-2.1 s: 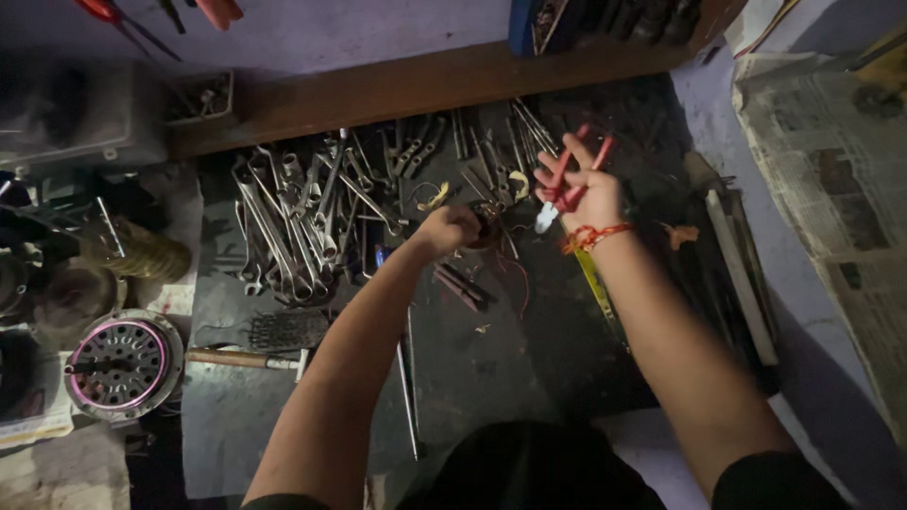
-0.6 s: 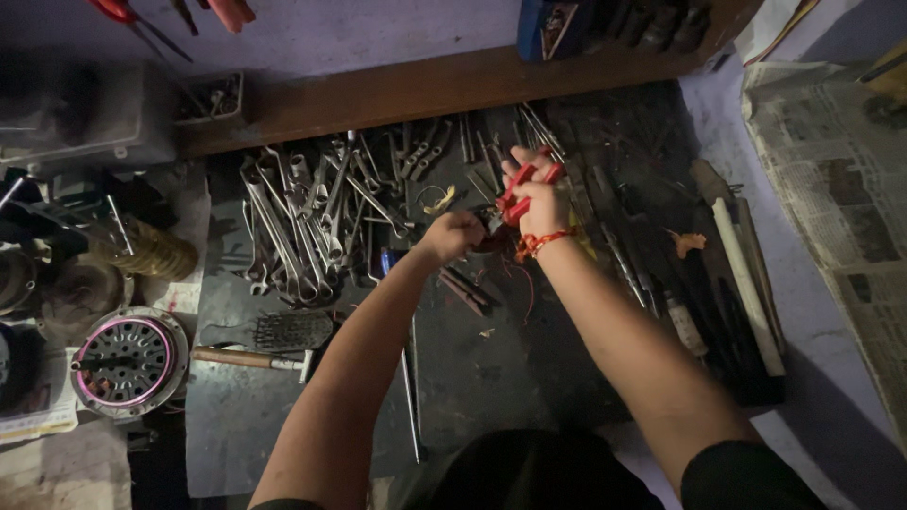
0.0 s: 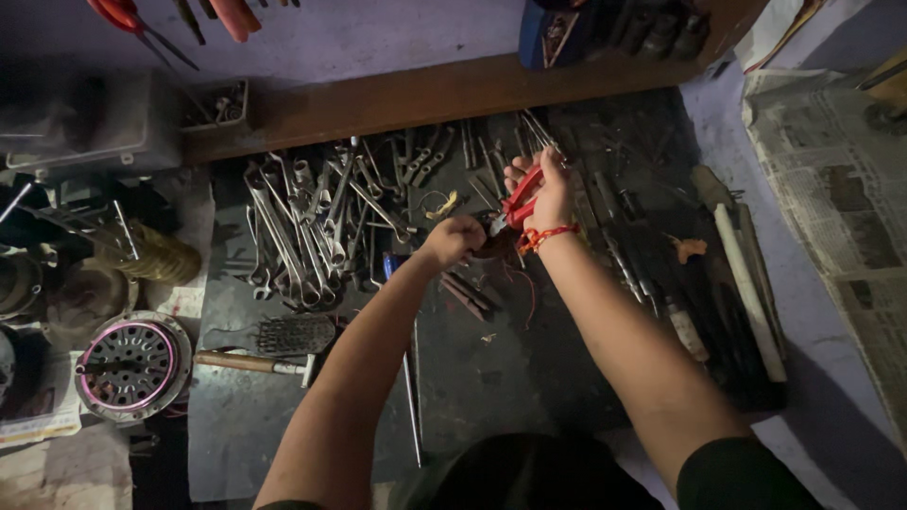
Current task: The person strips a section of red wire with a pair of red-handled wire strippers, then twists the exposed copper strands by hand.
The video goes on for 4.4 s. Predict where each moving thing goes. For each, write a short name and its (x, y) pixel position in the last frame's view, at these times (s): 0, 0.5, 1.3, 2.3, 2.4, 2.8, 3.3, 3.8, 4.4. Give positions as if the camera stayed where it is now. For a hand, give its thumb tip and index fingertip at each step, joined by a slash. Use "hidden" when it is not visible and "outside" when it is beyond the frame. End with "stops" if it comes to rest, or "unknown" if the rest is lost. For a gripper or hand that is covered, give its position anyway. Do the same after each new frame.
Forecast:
red-handled wire cutters: (517, 203) (519, 201) (588, 245) stops
left hand: (477, 239)/(482, 238) (475, 239)/(479, 236) (468, 236)/(462, 227) (468, 245)/(474, 236) (469, 244)/(475, 235) (467, 240)/(467, 234) (464, 249)/(463, 235) (466, 251)/(470, 240) (465, 251)/(471, 239)
right hand: (549, 153)/(538, 164) (516, 165)/(534, 168) (498, 234)/(493, 230) (497, 241)/(489, 239) (497, 252)/(489, 247) (486, 252)/(486, 242) stops

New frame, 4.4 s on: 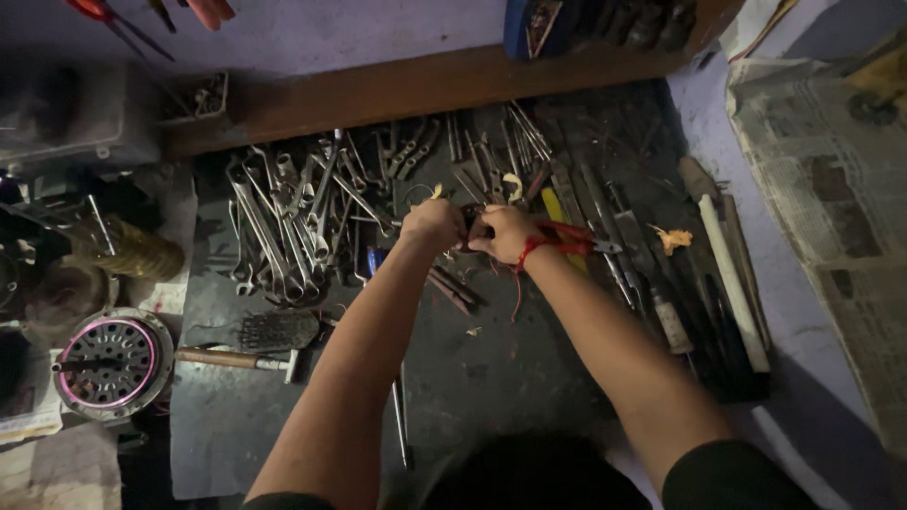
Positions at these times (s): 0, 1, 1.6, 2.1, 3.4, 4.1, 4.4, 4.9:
left hand: (455, 247)/(461, 235) (477, 252)/(471, 240) (474, 256)/(468, 240) (465, 246)/(457, 242) (474, 249)/(465, 236) stops

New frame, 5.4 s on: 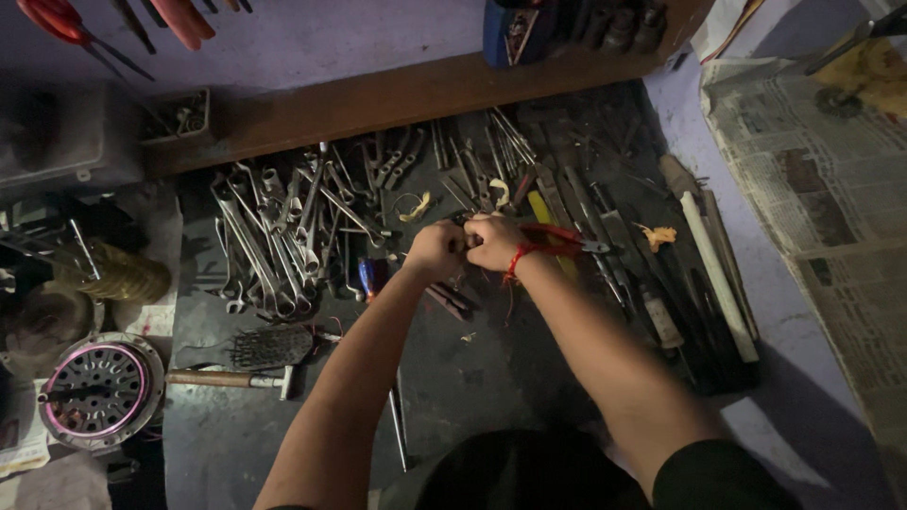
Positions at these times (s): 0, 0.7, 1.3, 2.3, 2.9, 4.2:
left hand: (462, 254)/(456, 246) (457, 249)/(447, 240) (437, 229)/(438, 217) (471, 247)/(472, 239) (469, 255)/(468, 237) (467, 255)/(471, 239)
right hand: (469, 254)/(473, 243) (486, 244)/(487, 236) (485, 232)/(481, 221) (479, 244)/(476, 230) stops

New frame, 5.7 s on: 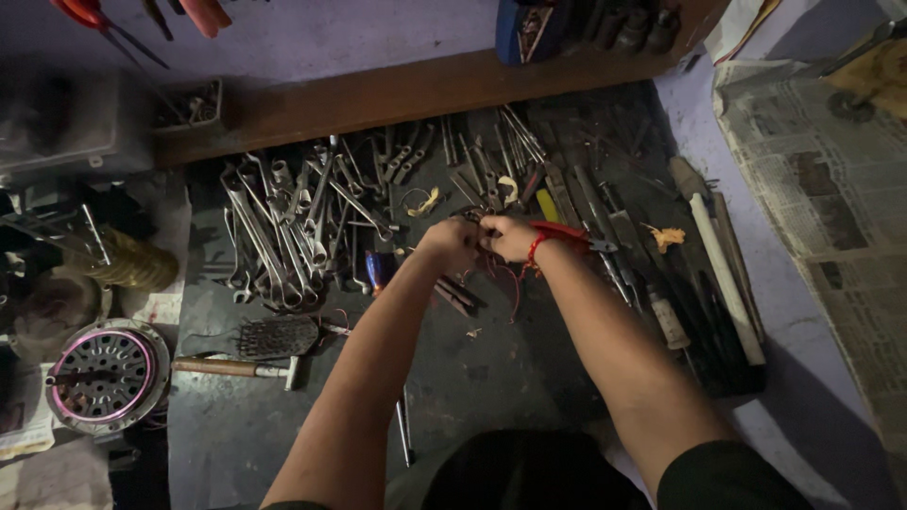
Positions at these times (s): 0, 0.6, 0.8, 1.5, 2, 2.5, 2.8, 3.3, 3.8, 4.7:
left hand: (477, 258)/(474, 243) (474, 255)/(476, 238) (474, 256)/(474, 242) (466, 244)/(458, 238) (468, 240)/(466, 231) (471, 235)/(474, 237) (460, 216)/(456, 237) (424, 228)/(415, 233) (475, 250)/(467, 237) (471, 257)/(469, 240)
right hand: (482, 242)/(481, 239) (476, 260)/(471, 239) (476, 259)/(472, 240) (475, 250)/(480, 241) (482, 244)/(480, 240) (484, 246)/(474, 240) (496, 238)/(510, 228) (522, 218)/(525, 215) (487, 247)/(481, 234) (486, 254)/(484, 239)

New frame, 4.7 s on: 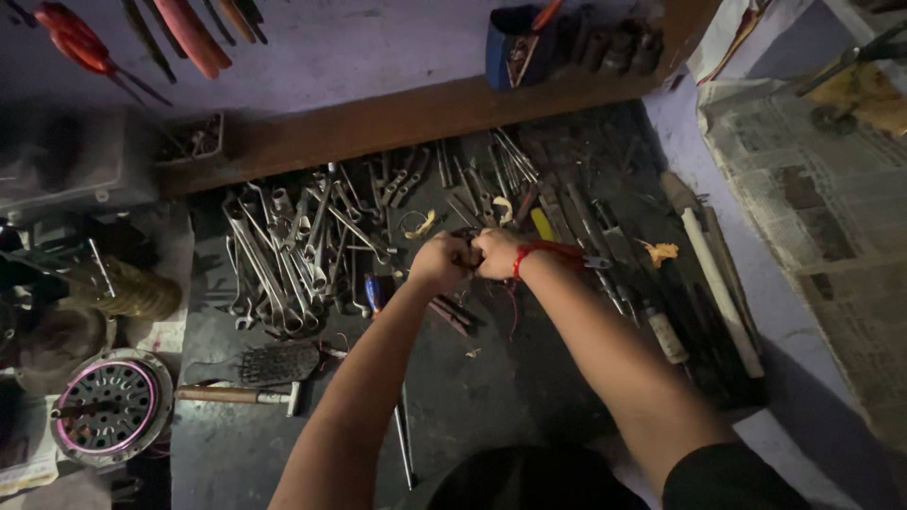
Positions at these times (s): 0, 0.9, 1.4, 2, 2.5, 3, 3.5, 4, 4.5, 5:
dark rusty pliers: (452, 315) (452, 315) (452, 315) (452, 315) (452, 315) (452, 315) (422, 279) (405, 383) stops
left hand: (468, 276)/(465, 259) (468, 270)/(462, 259) (467, 277)/(462, 265) (466, 272)/(462, 261) (468, 271)/(462, 263) (468, 270)/(454, 263) (401, 259)/(401, 267) (459, 270)/(459, 259) (465, 276)/(459, 262) (469, 277)/(460, 267)
right hand: (482, 273)/(480, 258) (478, 269)/(479, 257) (479, 266)/(482, 262) (478, 264)/(483, 262) (480, 263)/(482, 265) (478, 262)/(499, 260) (511, 243)/(525, 245) (471, 268)/(471, 261) (468, 264)/(468, 257) (473, 273)/(473, 261)

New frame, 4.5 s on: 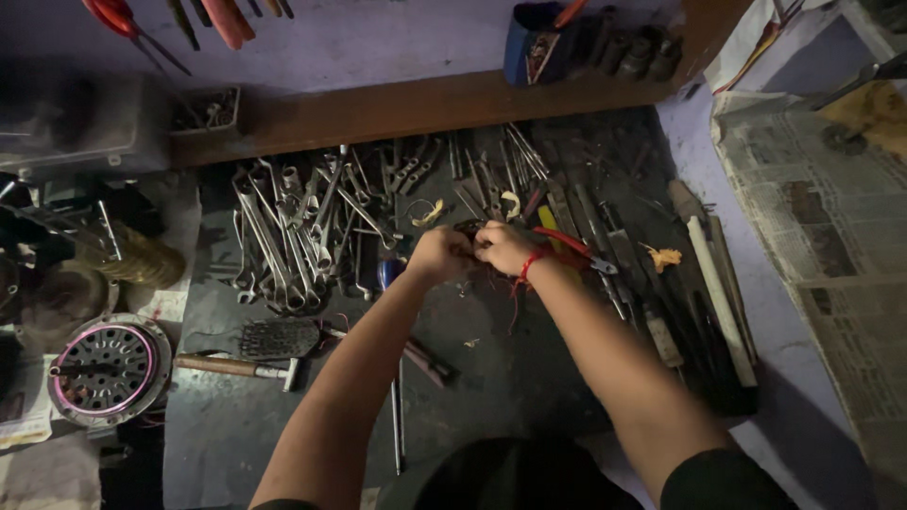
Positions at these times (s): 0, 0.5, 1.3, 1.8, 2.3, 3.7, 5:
left hand: (472, 265)/(467, 251) (476, 267)/(468, 256) (477, 270)/(469, 257) (477, 266)/(460, 255) (379, 211)/(393, 230) (469, 268)/(468, 255) (474, 270)/(475, 253)
right hand: (476, 253)/(476, 247) (481, 262)/(481, 251) (486, 258)/(486, 255) (492, 267)/(512, 261) (569, 223)/(571, 226) (478, 256)/(484, 249) (491, 263)/(490, 254)

